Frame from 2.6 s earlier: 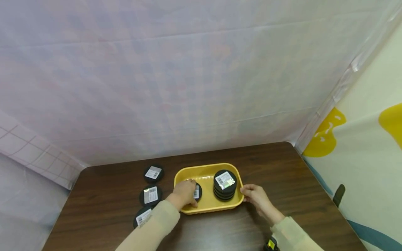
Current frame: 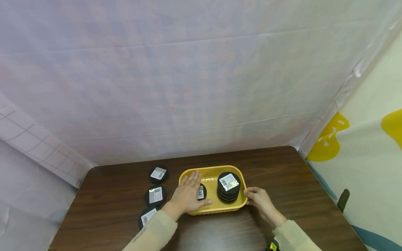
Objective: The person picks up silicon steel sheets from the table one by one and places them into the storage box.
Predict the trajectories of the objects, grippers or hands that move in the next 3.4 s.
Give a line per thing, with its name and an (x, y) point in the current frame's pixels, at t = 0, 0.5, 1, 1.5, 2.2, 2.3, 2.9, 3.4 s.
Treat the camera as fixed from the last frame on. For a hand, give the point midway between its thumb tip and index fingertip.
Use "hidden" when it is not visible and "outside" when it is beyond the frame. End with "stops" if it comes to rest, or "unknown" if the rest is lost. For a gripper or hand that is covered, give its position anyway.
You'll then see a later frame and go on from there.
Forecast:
left hand: (204, 187) (204, 187) (205, 189) (201, 191) (190, 194) (188, 196) (178, 199) unknown

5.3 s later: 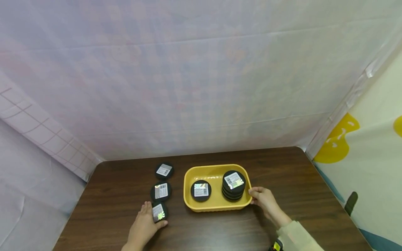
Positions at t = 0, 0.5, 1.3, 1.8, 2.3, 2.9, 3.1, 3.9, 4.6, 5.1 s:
black round disc with barcode label: (158, 213) (158, 212) (157, 212) (155, 211) (156, 208) (159, 203) (162, 202) (172, 195) (181, 192) (187, 190)
left hand: (156, 212) (157, 213) (156, 212) (154, 211) (155, 207) (158, 203) (161, 202) (172, 193) (181, 190) (187, 189)

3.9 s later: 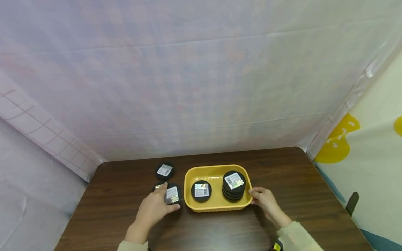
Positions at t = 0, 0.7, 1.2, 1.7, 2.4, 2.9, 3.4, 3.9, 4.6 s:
black round disc with barcode label: (172, 195) (181, 192) (187, 190) (193, 189) (197, 186) (201, 186) stops
left hand: (172, 194) (181, 190) (187, 189) (193, 188) (197, 185) (200, 185) stops

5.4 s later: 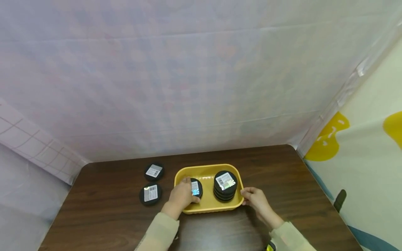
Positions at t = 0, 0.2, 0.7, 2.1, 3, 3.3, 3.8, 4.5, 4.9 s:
left hand: (193, 188) (193, 188) (195, 187) (186, 183) (169, 186) (164, 188) (155, 187) stops

